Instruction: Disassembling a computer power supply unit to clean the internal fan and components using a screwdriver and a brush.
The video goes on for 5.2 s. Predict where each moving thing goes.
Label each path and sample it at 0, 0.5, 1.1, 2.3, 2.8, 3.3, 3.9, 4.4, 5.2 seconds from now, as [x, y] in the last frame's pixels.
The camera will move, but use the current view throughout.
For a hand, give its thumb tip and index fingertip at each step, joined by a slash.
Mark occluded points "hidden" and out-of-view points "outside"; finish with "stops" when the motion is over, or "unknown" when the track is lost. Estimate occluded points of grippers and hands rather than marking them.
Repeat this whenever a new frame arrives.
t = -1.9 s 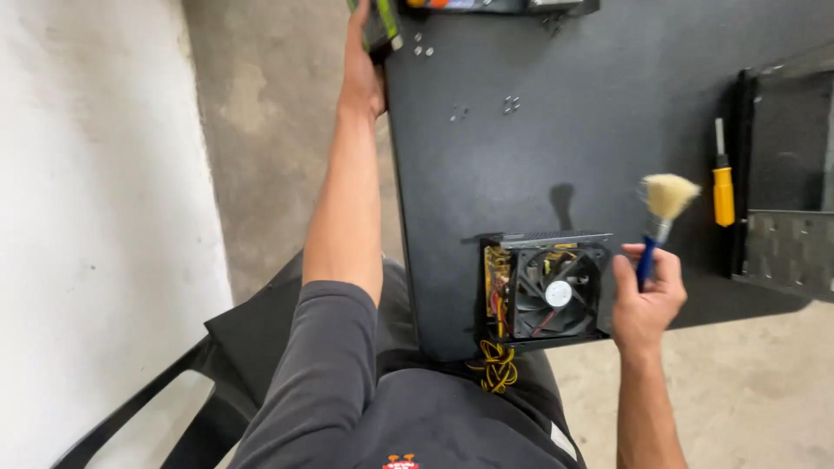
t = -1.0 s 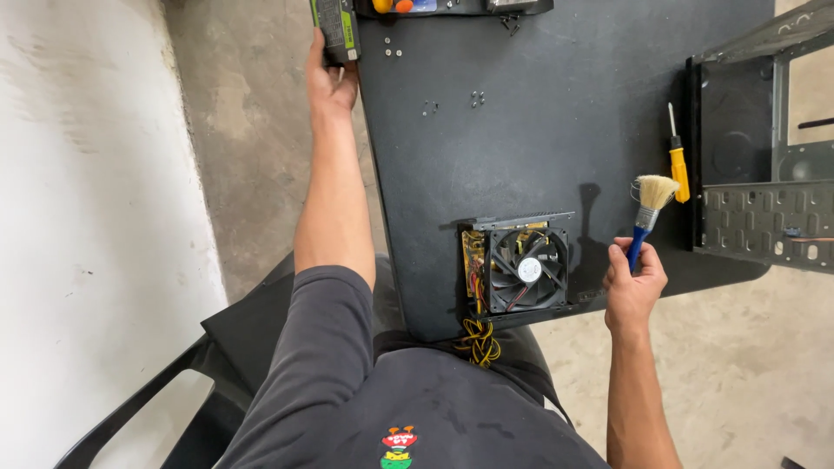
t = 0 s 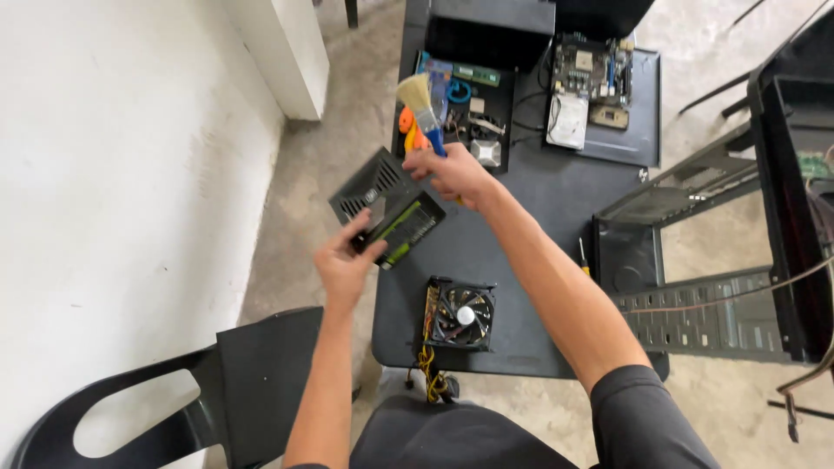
blue-handled paintbrush: [429, 124] [417, 133] [428, 168] [504, 294] [507, 300] [471, 267] [455, 273] [478, 267] [445, 320]
black power supply cover with green label: [387, 208] [402, 163] [426, 177] hidden hidden hidden hidden hidden hidden
black cooling fan: [464, 315] [464, 315] [464, 315] [460, 300] [460, 307] [427, 287] [396, 280] [441, 282] [432, 283]
left hand: [385, 237]/[364, 212] [403, 227]/[395, 210] [337, 325]/[336, 314] [437, 306]/[431, 292] [432, 315]/[431, 303] [408, 293]/[415, 301] [385, 288]/[402, 291] [402, 288]/[418, 290] [402, 277]/[414, 280]
right hand: [412, 159]/[412, 164] [432, 154]/[439, 155] [452, 168]/[446, 165] [485, 322]/[491, 311] [492, 321]/[489, 310] [459, 287]/[454, 284] [453, 296]/[450, 289] [457, 289]/[461, 284] [462, 322]/[436, 314]

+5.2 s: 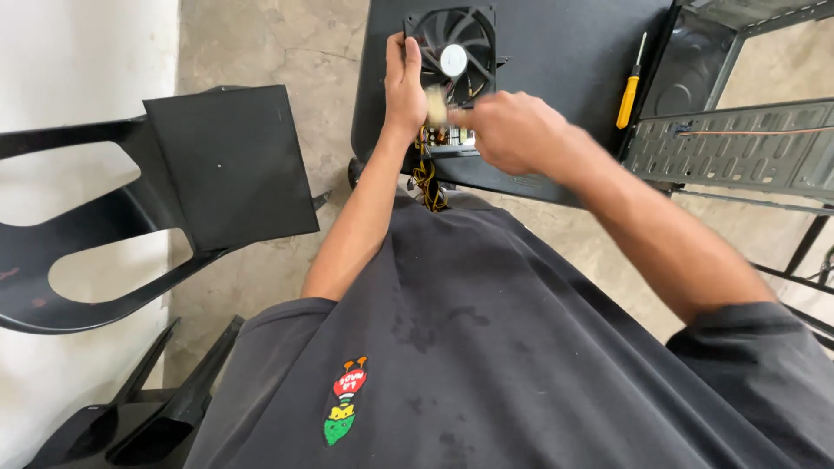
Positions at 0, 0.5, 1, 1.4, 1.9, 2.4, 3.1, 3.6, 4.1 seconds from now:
blue-handled paintbrush: [461, 117] [483, 138] [496, 95] [507, 58] [568, 17] [546, 123] [523, 36] [539, 38] [516, 89]
black cooling fan: [452, 59] [458, 61] [456, 74] [453, 69] [450, 74] [446, 65] [465, 68] [482, 77] [471, 110]
left hand: [407, 44]/[421, 54] [415, 41]/[424, 34] [415, 52]/[426, 47] [425, 43]/[431, 52] [420, 48]/[400, 38] [418, 40]/[411, 31] [425, 48]/[438, 36] [420, 79]/[424, 59] [434, 107]/[420, 77]
right hand: [486, 122]/[449, 107] [514, 122]/[509, 130] unknown

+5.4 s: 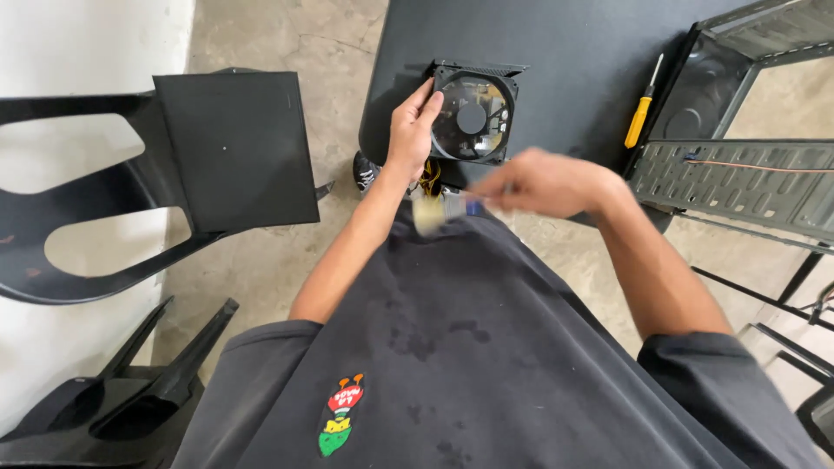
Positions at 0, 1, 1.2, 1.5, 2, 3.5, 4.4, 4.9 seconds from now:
blue-handled paintbrush: [467, 206] [530, 186] [545, 150] [511, 136] [514, 49] [579, 137] [583, 121] [583, 121]
black cooling fan: [470, 117] [458, 111] [452, 106] [444, 113] [389, 105] [406, 103] [398, 106] [398, 106]
open power supply unit with circuit board and wires: [472, 113] [472, 113] [472, 113] [472, 113] [468, 119] [515, 127] stops
left hand: [438, 96]/[436, 76] [423, 91]/[431, 81] [420, 88]/[439, 89] [416, 93]/[425, 88] [368, 88]/[425, 97] [404, 116]/[369, 94] [457, 101]/[463, 79] [487, 110]/[489, 102]
right hand: [495, 192]/[470, 190] [565, 173]/[542, 168] [572, 159]/[542, 146] [569, 108]/[556, 118] [491, 83]/[508, 57] [572, 157]/[573, 142] [544, 96]/[537, 95] [508, 112]/[502, 109]

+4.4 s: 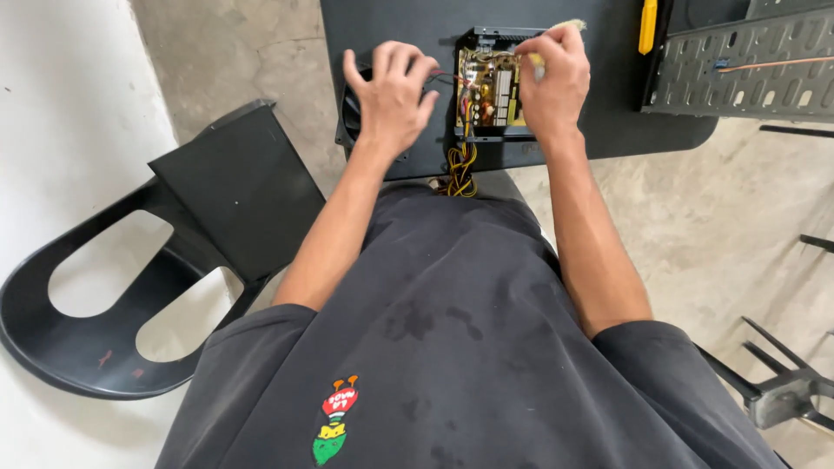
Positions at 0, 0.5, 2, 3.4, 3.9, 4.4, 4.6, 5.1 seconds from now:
black cooling fan: [361, 111] [361, 111] [361, 111] [361, 111] [394, 136] [397, 133] [420, 124] [569, 82]
left hand: [430, 89]/[428, 65] [467, 83]/[465, 74] [481, 73]/[481, 72] [461, 75]/[466, 68] [428, 101]/[416, 79] [369, 110]/[362, 100] [389, 92]/[382, 93] [468, 92]/[469, 90]
right hand: [524, 49]/[515, 51] [489, 79]/[482, 77] [525, 94]/[525, 80] [525, 91]/[524, 76] [494, 132]/[493, 131] [414, 182]/[412, 115] [436, 146]/[431, 111] [573, 120]/[579, 104]

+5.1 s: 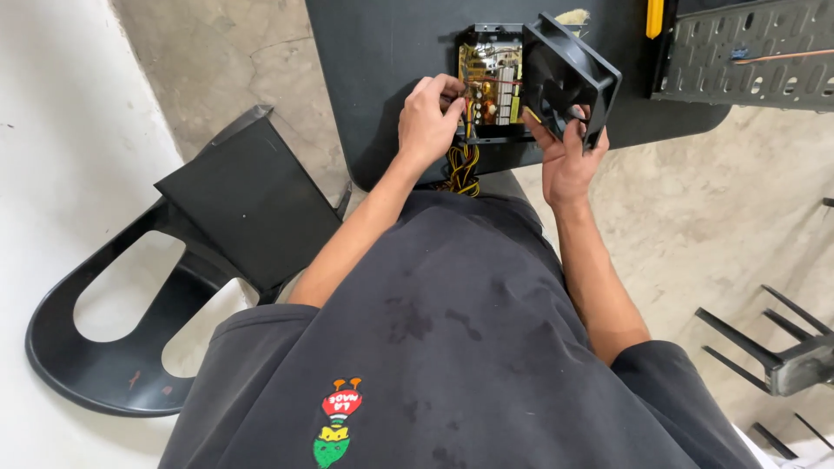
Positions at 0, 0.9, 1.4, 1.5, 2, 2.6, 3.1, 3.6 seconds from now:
black cooling fan: [569, 82] [587, 78] [531, 74] [522, 74] [542, 57] [445, 138] [414, 157] [391, 133]
left hand: [464, 98]/[465, 95] [455, 99]/[461, 86] [453, 95]/[457, 90] [450, 88]/[457, 90] [446, 90]/[450, 100] [408, 93]/[451, 86] [396, 123]/[430, 107] [385, 104]/[409, 90]
right hand: [575, 122]/[580, 104] [602, 121]/[587, 90] [546, 108]/[549, 83] [541, 106]/[542, 84] [568, 87]/[557, 67] [462, 165]/[457, 131] [467, 103]/[449, 82] [457, 92]/[453, 99]

